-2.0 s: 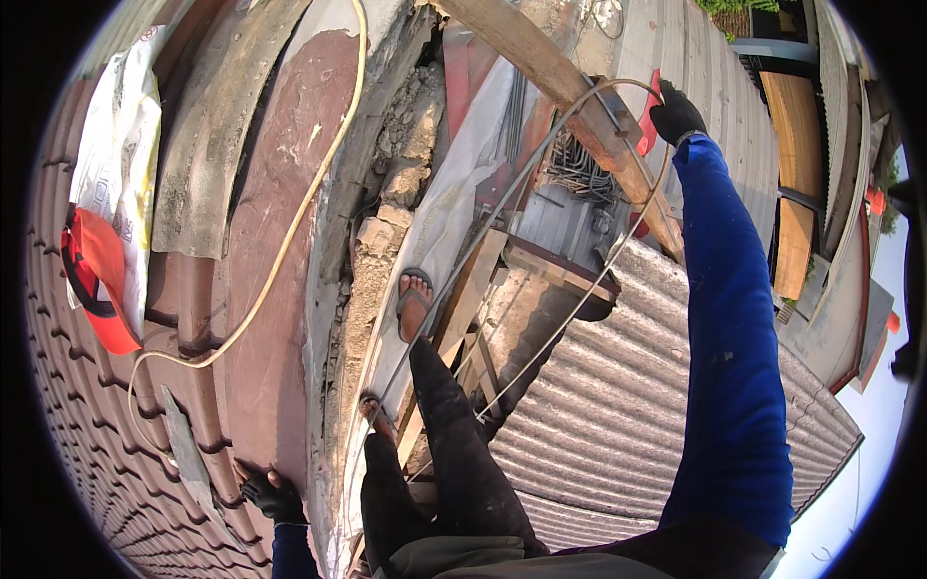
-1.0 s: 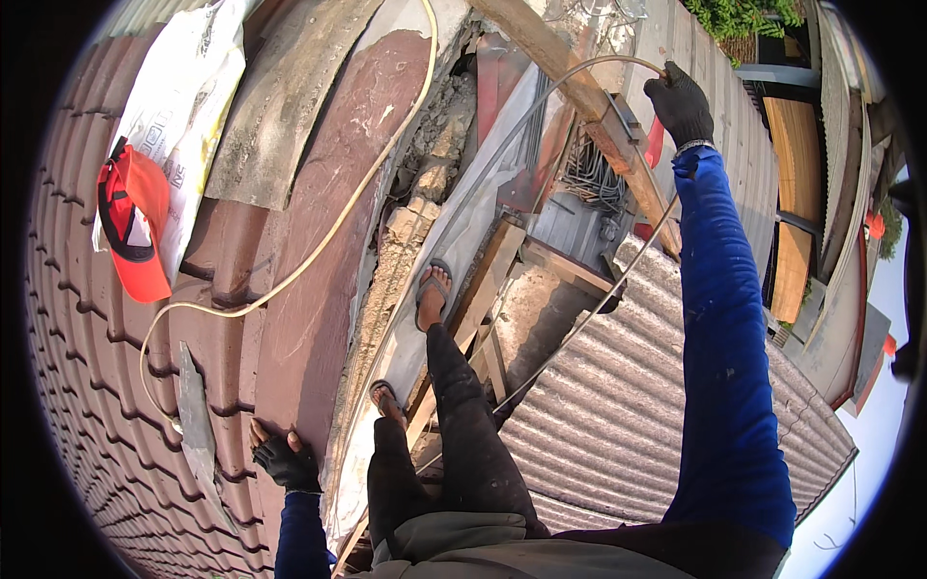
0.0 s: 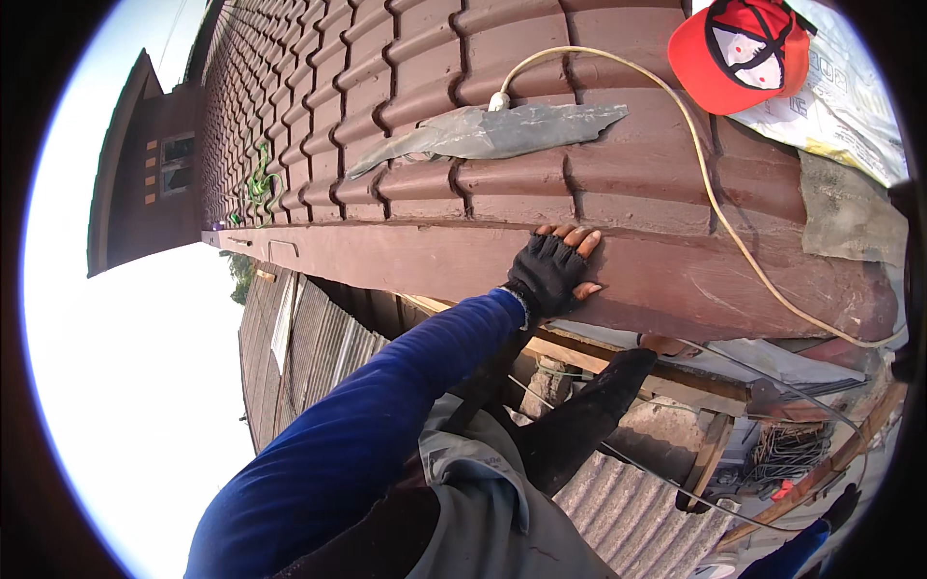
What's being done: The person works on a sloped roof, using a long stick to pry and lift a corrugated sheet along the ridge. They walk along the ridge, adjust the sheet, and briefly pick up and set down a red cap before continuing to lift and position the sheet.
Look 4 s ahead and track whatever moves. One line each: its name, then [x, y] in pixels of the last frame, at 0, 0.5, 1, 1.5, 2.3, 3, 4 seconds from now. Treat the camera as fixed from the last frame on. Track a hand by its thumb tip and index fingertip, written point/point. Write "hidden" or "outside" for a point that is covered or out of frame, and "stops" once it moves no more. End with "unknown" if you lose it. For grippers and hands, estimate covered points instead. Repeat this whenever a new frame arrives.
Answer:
long bent steel rod: [849, 423] [868, 413] [857, 402] [862, 430] [878, 420] [878, 414] [685, 456]
left hand: [599, 290]/[595, 233] [603, 290]/[601, 231] [598, 296]/[610, 225] [567, 291]/[585, 223] [538, 266]/[555, 200] [542, 275]/[560, 206] [599, 302]/[612, 237]

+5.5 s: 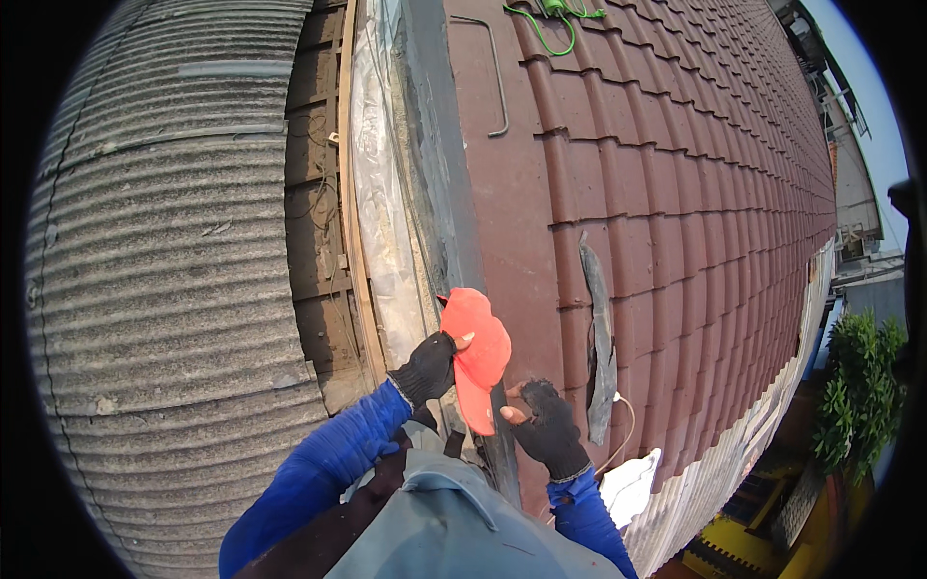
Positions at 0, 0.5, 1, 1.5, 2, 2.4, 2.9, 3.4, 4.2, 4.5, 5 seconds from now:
red baseball cap: [477, 352] [271, 331] [238, 315] [297, 103] outside [355, 27] [356, 2] outside outside outside outside
left hand: [466, 334]/[475, 329] [250, 327]/[263, 302] [206, 321]/[222, 294] [259, 126]/[283, 117] [301, 15]/[343, 8] [338, 56]/[356, 53] [344, 23]/[367, 25] [310, 6]/[337, 13] [266, 5]/[281, 9] [241, 33]/[257, 33] [266, 9]/[279, 9]
right hand: [507, 410]/[519, 392] [501, 353]/[520, 328] [503, 358]/[520, 334] [479, 257]/[495, 245] [400, 75]/[410, 53] [382, 68]/[382, 51] [380, 11]/[380, 4] outside outside outside outside

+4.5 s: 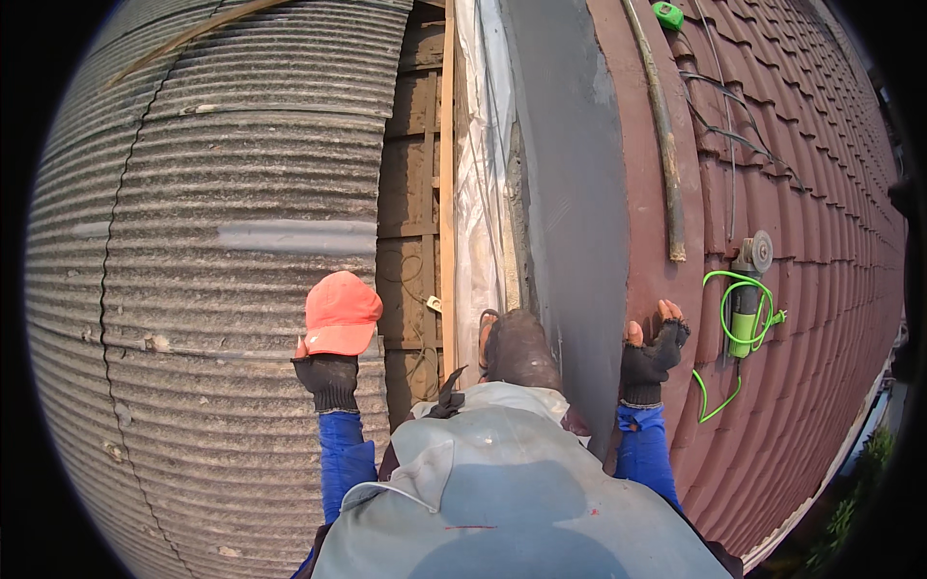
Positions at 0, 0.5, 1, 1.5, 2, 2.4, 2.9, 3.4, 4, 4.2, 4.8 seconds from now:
red baseball cap: [342, 313] [361, 209] [355, 151] [337, 53] [364, 32] outside outside outside outside outside outside
left hand: [296, 339]/[318, 314] [316, 222]/[339, 209] [320, 159]/[339, 149] [307, 56]/[324, 57] [333, 31]/[348, 34] outside outside outside outside outside unknown
right hand: [628, 319]/[663, 301] [598, 108]/[634, 89] outside outside outside outside outside outside outside outside outside

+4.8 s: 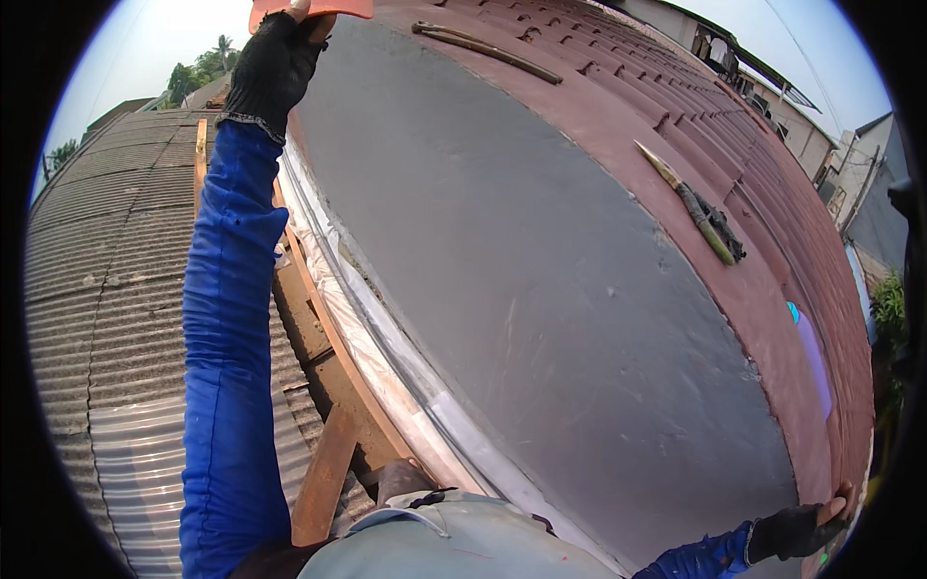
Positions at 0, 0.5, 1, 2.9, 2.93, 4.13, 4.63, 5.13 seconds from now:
red baseball cap: [310, 7] outside outside hidden hidden hidden hidden hidden
left hand: outside outside outside [215, 349]/[220, 355] [211, 351]/[216, 356] [252, 296]/[252, 305] [267, 257]/[268, 263] [311, 299]/[313, 307]
right hand: [843, 490]/[856, 480] [835, 448]/[850, 441] [838, 450]/[846, 450] [422, 171]/[443, 154] [425, 172]/[447, 156] [358, 154]/[373, 147] [318, 195]/[326, 195] [346, 306]/[348, 310]

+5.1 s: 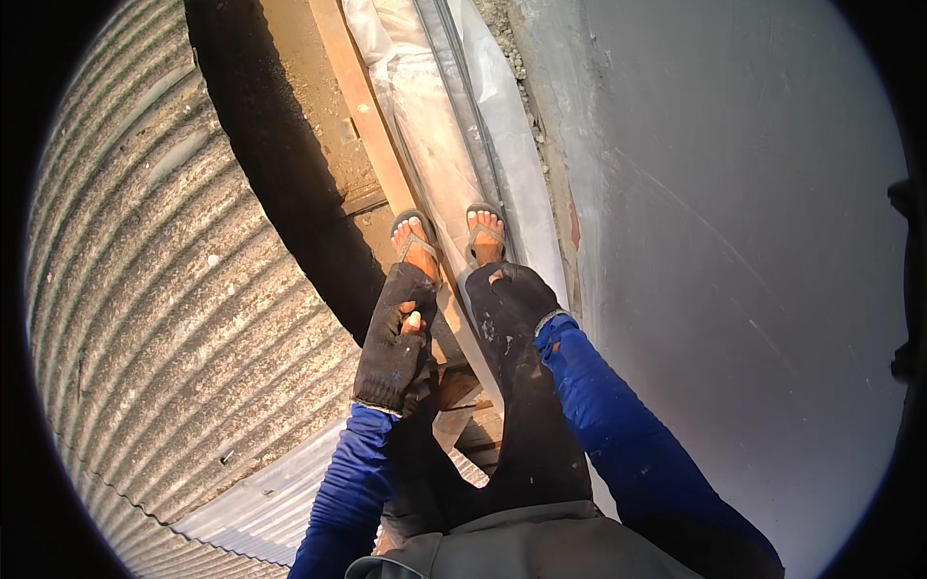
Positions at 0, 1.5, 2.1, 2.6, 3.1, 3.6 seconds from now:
left hand: [416, 316]/[413, 309] [342, 212]/[349, 216] [373, 217]/[377, 220] [394, 230]/[396, 230] [393, 236]/[397, 235] [376, 287]/[378, 280]
right hand: [495, 280]/[497, 284] [424, 205]/[427, 214] [440, 241]/[444, 242] [446, 235]/[447, 228] [458, 229]/[458, 219] [537, 254]/[541, 256]

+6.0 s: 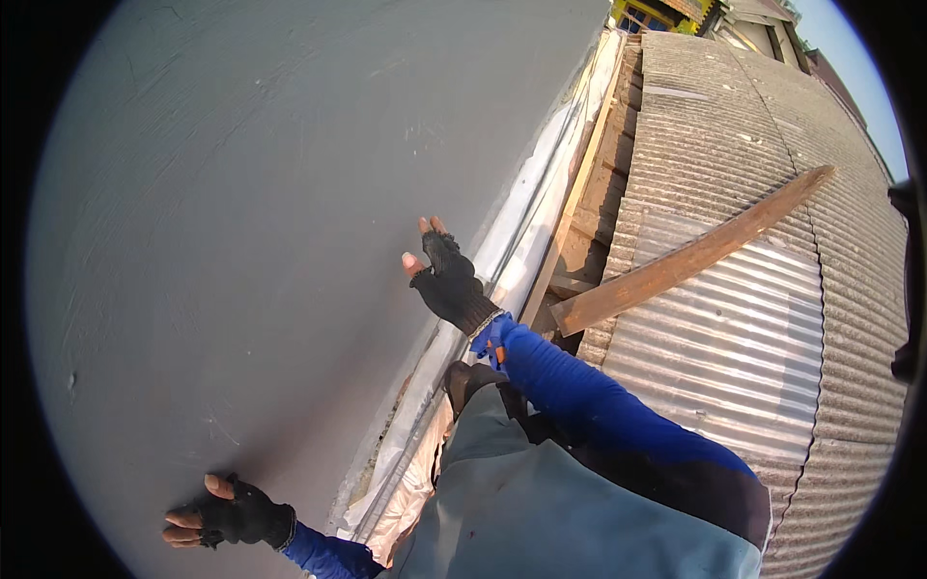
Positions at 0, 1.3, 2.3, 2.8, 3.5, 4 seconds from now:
left hand: [202, 471]/[162, 509] [463, 69]/[478, 56] [564, 151]/[559, 148] [555, 152]/[549, 151] [569, 132]/[562, 131] [573, 156]/[565, 159]
right hand: [408, 258]/[430, 219] [648, 373]/[650, 380] [616, 222]/[614, 228] [614, 218]/[615, 225] [637, 163]/[636, 170] [596, 161]/[594, 163]

